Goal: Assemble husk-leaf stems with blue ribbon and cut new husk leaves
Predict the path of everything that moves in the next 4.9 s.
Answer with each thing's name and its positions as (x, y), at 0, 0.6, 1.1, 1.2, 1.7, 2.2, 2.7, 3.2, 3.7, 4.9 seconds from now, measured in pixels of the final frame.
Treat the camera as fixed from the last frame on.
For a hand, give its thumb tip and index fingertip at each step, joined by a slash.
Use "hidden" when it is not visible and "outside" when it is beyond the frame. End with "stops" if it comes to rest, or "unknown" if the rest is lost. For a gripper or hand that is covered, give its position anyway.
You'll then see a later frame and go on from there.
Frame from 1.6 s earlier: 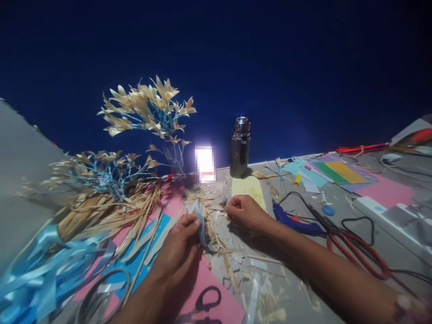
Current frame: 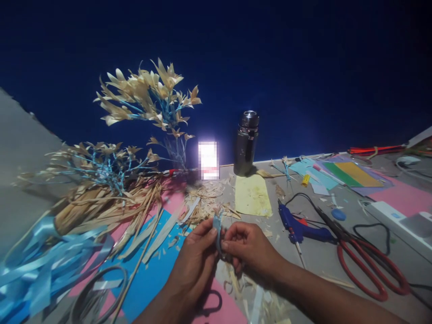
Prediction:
husk-leaf stem with blue ribbon: (218, 229) (221, 231) (222, 232) (221, 232) (225, 235) (226, 234) (228, 237) (233, 239) (233, 238) (237, 242)
left hand: (224, 232)/(216, 223) (228, 235)/(221, 231) (228, 236)/(220, 232) (227, 236)/(218, 231) (230, 242)/(221, 235) (230, 242)/(222, 235) (232, 241)/(224, 243) (236, 247)/(231, 246) (232, 245)/(228, 243) (236, 251)/(229, 253)
right hand: (218, 246)/(227, 245) (227, 229)/(229, 231) (228, 232)/(228, 231) (228, 233)/(226, 232) (242, 226)/(235, 227) (230, 233)/(235, 235) (231, 237)/(235, 236) (235, 242)/(237, 239) (233, 237)/(236, 238) (239, 246)/(229, 227)

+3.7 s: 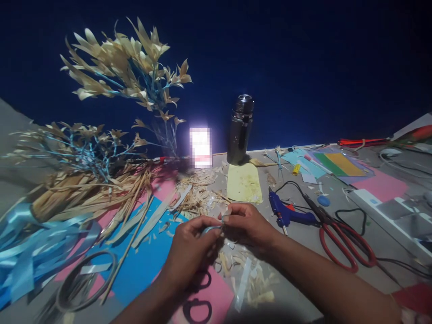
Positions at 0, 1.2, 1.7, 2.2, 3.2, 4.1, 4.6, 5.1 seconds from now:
husk-leaf stem with blue ribbon: (223, 222) (226, 226) (226, 229) (226, 231) (222, 223) (217, 228) (223, 226) (216, 221)
left hand: (221, 229)/(217, 227) (225, 234)/(217, 236) (219, 238)/(226, 243) (222, 243)/(228, 249) (216, 232)/(217, 235) (221, 238)/(219, 239) (223, 228)/(219, 240) (218, 225)/(210, 241)
right hand: (222, 222)/(226, 222) (228, 229)/(219, 212) (227, 225)/(221, 208) (221, 218)/(222, 212) (222, 222)/(222, 202) (222, 232)/(225, 228) (226, 227)/(224, 224) (221, 224)/(223, 225)

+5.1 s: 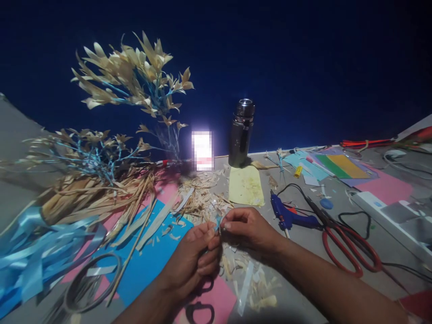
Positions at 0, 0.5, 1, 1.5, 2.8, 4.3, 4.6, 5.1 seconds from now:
husk-leaf stem with blue ribbon: (218, 224) (210, 219) (212, 219) (217, 224) (209, 214) (207, 217) (208, 216) (223, 228)
blue hot glue gun: (288, 216) (288, 216) (288, 216) (288, 216) (250, 245) (247, 239) (261, 230) (272, 222)
left hand: (220, 228)/(212, 244) (209, 221)/(206, 228) (215, 221)/(209, 236) (216, 224)/(212, 229) (208, 218)/(201, 220) (209, 219)/(201, 221) (208, 222)/(200, 221) (220, 236)/(216, 234)
right hand: (223, 227)/(225, 228) (230, 206)/(235, 224) (223, 218)/(223, 227) (224, 226)/(226, 229) (263, 254)/(245, 246) (257, 250)/(243, 246) (273, 242)/(262, 234) (281, 224)/(269, 207)

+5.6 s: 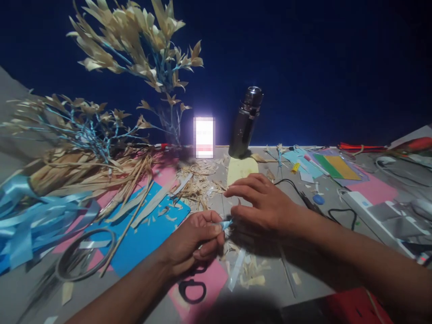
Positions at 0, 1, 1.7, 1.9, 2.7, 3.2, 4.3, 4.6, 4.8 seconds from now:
husk-leaf stem with blue ribbon: (225, 224) (221, 213) (224, 217) (223, 218) (214, 195) (218, 206) (237, 212) (236, 209) (230, 208)
left hand: (225, 227)/(218, 229) (218, 221)/(213, 227) (222, 225)/(215, 233) (221, 223)/(218, 229) (217, 206)/(210, 220) (219, 214)/(213, 224) (236, 218)/(228, 231) (232, 213)/(227, 225) (226, 211)/(220, 218)
right hand: (236, 210)/(236, 214) (240, 181)/(241, 191) (234, 209)/(233, 211) (235, 213)/(236, 214) (236, 304)/(236, 308) (230, 210)/(233, 222) (239, 211)/(233, 212) (237, 215)/(233, 206) (234, 210)/(234, 209)

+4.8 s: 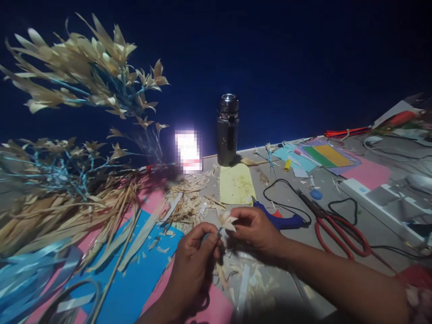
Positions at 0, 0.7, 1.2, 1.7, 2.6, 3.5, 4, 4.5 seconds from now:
husk-leaf stem with blue ribbon: (223, 229) (209, 226) (211, 219) (205, 211) (202, 210) (205, 215) (208, 216) (209, 217)
blue hot glue gun: (275, 219) (275, 219) (275, 219) (270, 220) (250, 223) (241, 235) (240, 232) (241, 222)
left hand: (219, 233)/(215, 240) (214, 226)/(210, 235) (211, 224)/(208, 239) (205, 218)/(199, 227) (205, 219)/(197, 220) (205, 220)/(198, 221) (206, 222)/(199, 222) (207, 223)/(199, 224)
right hand: (226, 233)/(228, 228) (223, 228)/(228, 236) (223, 230)/(228, 234) (289, 222)/(278, 222) (250, 235)/(246, 227) (238, 251)/(242, 242) (238, 249)/(243, 245) (245, 240)/(236, 242)

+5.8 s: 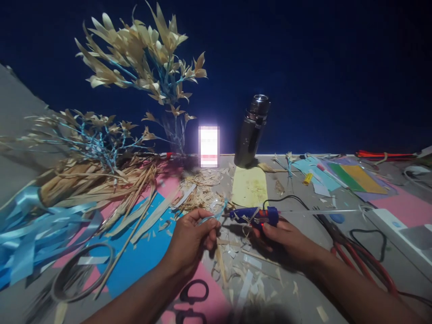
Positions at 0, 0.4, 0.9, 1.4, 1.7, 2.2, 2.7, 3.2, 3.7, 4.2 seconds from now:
husk-leaf stem with blue ribbon: (220, 212) (220, 213) (219, 214) (220, 209) (221, 208) (224, 211) (241, 224) (245, 231) (247, 227) (249, 230)
blue hot glue gun: (257, 216) (259, 214) (260, 219) (271, 212) (323, 208) (287, 229) (309, 229) stops
left hand: (220, 220)/(212, 220) (220, 221)/(211, 220) (221, 221)/(211, 221) (217, 220)/(207, 218) (219, 220)/(208, 217) (224, 224)/(213, 219) (234, 237)/(228, 242) (241, 237)/(235, 250) (240, 234)/(231, 250) (239, 241)/(233, 254)
right hand: (261, 226)/(258, 242) (265, 225)/(261, 240) (266, 230)/(261, 244) (272, 222)/(272, 225) (330, 215)/(315, 204) (301, 231)/(284, 221) (248, 234)/(234, 219) (251, 227)/(249, 221) (257, 231)/(242, 216) (253, 221)/(254, 220)

